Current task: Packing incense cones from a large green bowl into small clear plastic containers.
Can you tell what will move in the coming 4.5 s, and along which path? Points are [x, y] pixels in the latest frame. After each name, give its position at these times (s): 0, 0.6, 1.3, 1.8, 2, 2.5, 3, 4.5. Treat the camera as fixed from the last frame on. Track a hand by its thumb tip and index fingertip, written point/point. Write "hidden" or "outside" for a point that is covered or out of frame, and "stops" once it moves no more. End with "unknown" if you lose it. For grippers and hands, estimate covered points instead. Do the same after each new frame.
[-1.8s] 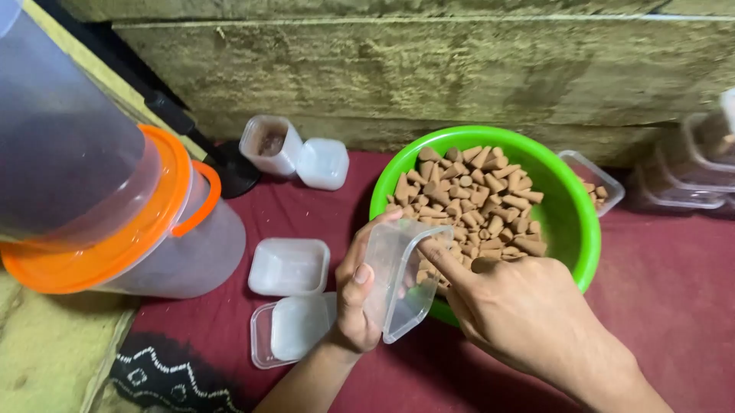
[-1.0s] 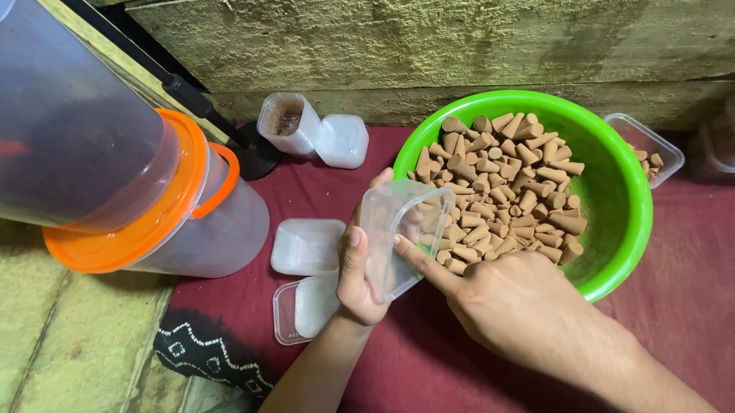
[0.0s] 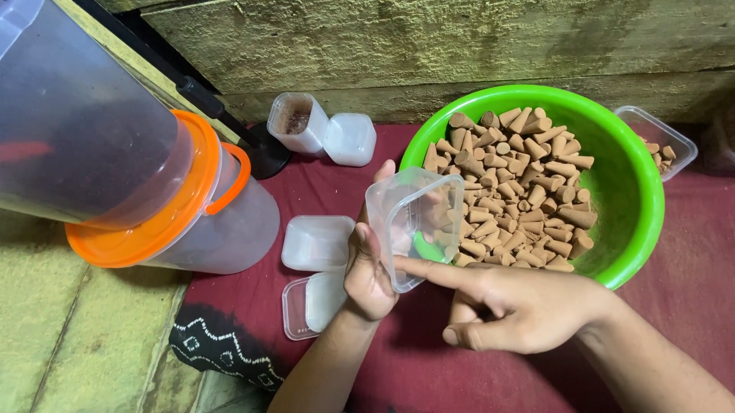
clear rectangular plastic container: [413, 227] [400, 221] [408, 228] [434, 237] [428, 233] [418, 241] [411, 238] [419, 247]
left hand: [361, 224]/[387, 167] [348, 221]/[372, 163] [358, 225]/[384, 166] [391, 246]/[410, 182] [384, 244]/[398, 179] [370, 250]/[394, 187] [361, 237]/[387, 177] [398, 191]/[433, 197]
right hand: [452, 342]/[388, 261] [508, 290]/[451, 275] [519, 234]/[461, 214] [471, 280]/[437, 206] [476, 290]/[433, 221] [448, 322]/[416, 253] [450, 366]/[397, 272] [464, 373]/[414, 282]

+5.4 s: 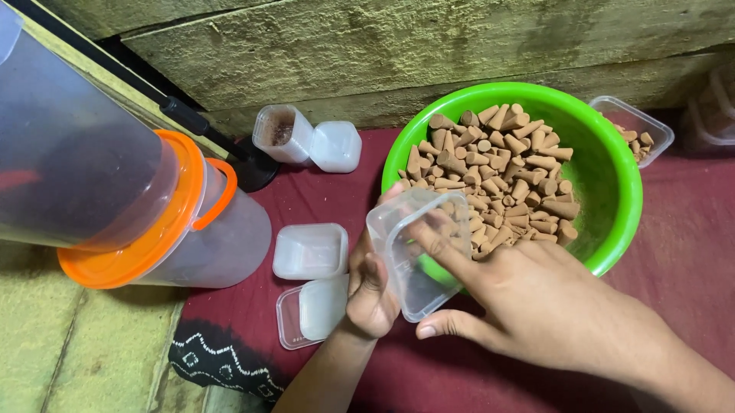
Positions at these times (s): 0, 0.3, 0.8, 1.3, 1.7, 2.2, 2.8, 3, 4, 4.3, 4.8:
clear rectangular plastic container: [418, 250] [411, 251] [404, 248] [408, 245] [432, 253] [397, 232] [400, 230] [398, 233] [415, 230] [421, 245] [448, 250]
left hand: [370, 261]/[397, 189] [368, 265]/[384, 195] [363, 264]/[375, 196] [372, 267]/[379, 207] [390, 280]/[359, 195] [363, 253]/[345, 183] [361, 241]/[361, 182] [365, 244]/[367, 182] [384, 259]/[383, 200] [425, 279]/[393, 210] [434, 290]/[420, 226]
right hand: [423, 331]/[413, 226] [424, 343]/[408, 231] [420, 374]/[386, 270] [423, 324]/[426, 263] [470, 370]/[392, 285] [510, 251]/[481, 257] [478, 216]/[482, 216] [436, 253]/[417, 204] [471, 282]/[479, 276] [448, 288]/[427, 198] [460, 290]/[445, 227]

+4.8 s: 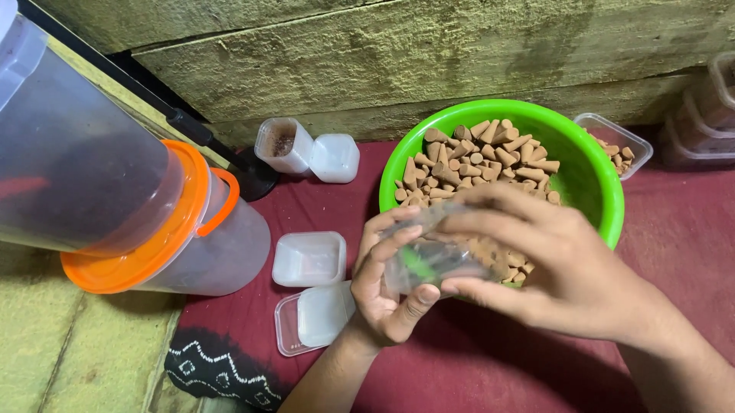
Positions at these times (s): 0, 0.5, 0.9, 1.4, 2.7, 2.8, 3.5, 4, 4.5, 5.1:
clear rectangular plastic container: [442, 252] [478, 267] [427, 221] [398, 208] [489, 283] [492, 285] [460, 244] [514, 330] [479, 391] [478, 375]
brown incense cone: hidden hidden hidden hidden hidden hidden [458, 237] [497, 296] [468, 359] hidden
left hand: [429, 290]/[416, 230] [406, 306]/[427, 199] [413, 244]/[389, 180] [386, 241]/[350, 186] [475, 325]/[451, 233] [479, 328]/[460, 239] [462, 296]/[422, 198] [506, 363]/[469, 313] outside/[469, 359] [478, 368]/[472, 351]
right hand: [454, 289]/[440, 230] [481, 238]/[471, 200] [514, 179]/[512, 151] [535, 183]/[520, 166] [471, 273]/[456, 254] [468, 281]/[456, 254] [547, 179]/[523, 161] [549, 183]/[524, 175] [552, 174]/[548, 178] [544, 180]/[555, 172]

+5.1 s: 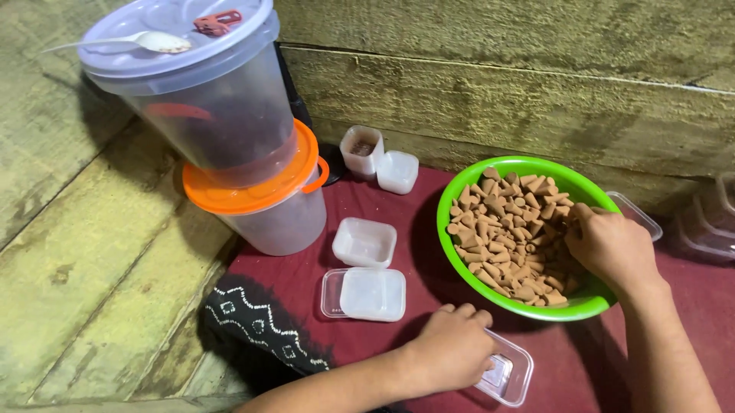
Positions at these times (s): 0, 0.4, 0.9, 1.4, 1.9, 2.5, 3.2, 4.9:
clear rectangular plastic container: [496, 367] [497, 370] [497, 376] [497, 376] [497, 376] [497, 376] [502, 376] [513, 351]
left hand: [493, 367]/[488, 354] [485, 351]/[483, 358] [482, 353]/[483, 360] [481, 351]/[481, 364] [478, 354]/[486, 355] [468, 350]/[489, 342] [471, 367]/[497, 345] [489, 349]/[516, 336]
right hand: [575, 231]/[584, 227] [575, 236]/[580, 214] [576, 229]/[582, 206] [577, 226]/[581, 206] [580, 224]/[581, 204] [582, 223]/[582, 202] [599, 215]/[591, 188] unknown

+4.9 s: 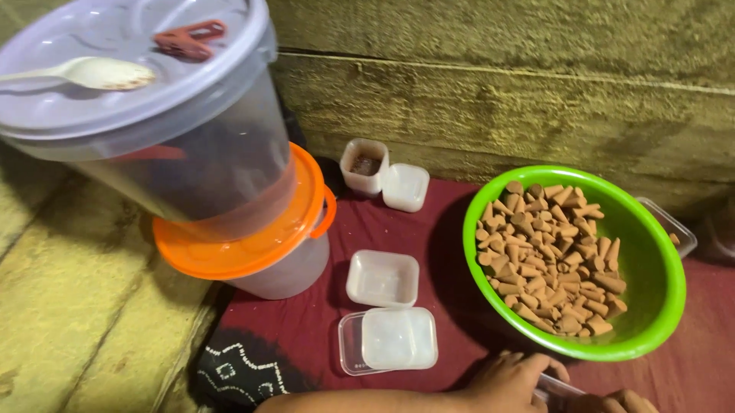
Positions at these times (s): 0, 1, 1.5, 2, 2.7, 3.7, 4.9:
clear rectangular plastic container: [559, 396] outside stops
brown incense cone: hidden hidden hidden [581, 387] [574, 400] [568, 397] [561, 400]
left hand: [538, 401]/[563, 381] [572, 398]/[555, 364] [555, 364]/[538, 357] [569, 376]/[574, 368] [590, 403]/[597, 399] [568, 394]/[579, 391] [549, 379]/[555, 375]

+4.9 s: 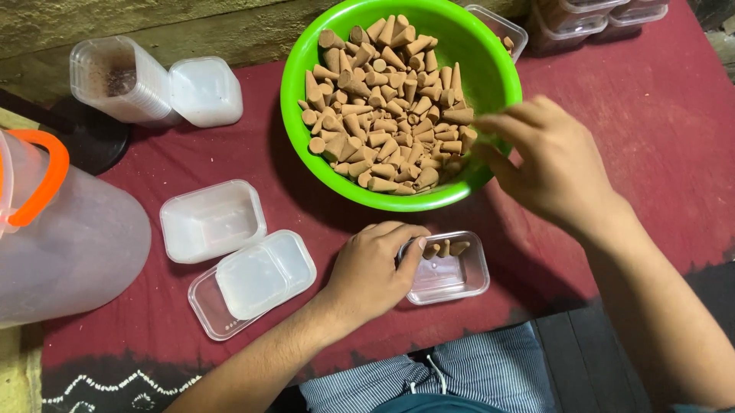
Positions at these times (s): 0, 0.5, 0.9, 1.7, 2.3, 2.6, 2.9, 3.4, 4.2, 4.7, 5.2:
brown incense cone: hidden hidden hidden [490, 203] [490, 261] [499, 245] [513, 187] hidden hidden hidden hidden
left hand: [421, 242]/[428, 235] [421, 235]/[424, 237] [420, 231]/[419, 238] [422, 230]/[398, 257] [426, 234]/[425, 229] [425, 236]/[429, 234] [426, 235]/[428, 231] [420, 233]/[424, 231] [424, 233]/[427, 230] [422, 229]/[422, 236] [421, 229]/[421, 232]
right hand: [475, 151]/[479, 123] [443, 104]/[458, 82] [449, 94]/[456, 90] [498, 222]/[498, 202] [503, 285]/[498, 264] [496, 262]/[502, 242] [504, 200]/[518, 189] [460, 94]/[473, 95] [489, 179]/[475, 160] [450, 271]/[435, 265] [424, 271]/[421, 278]

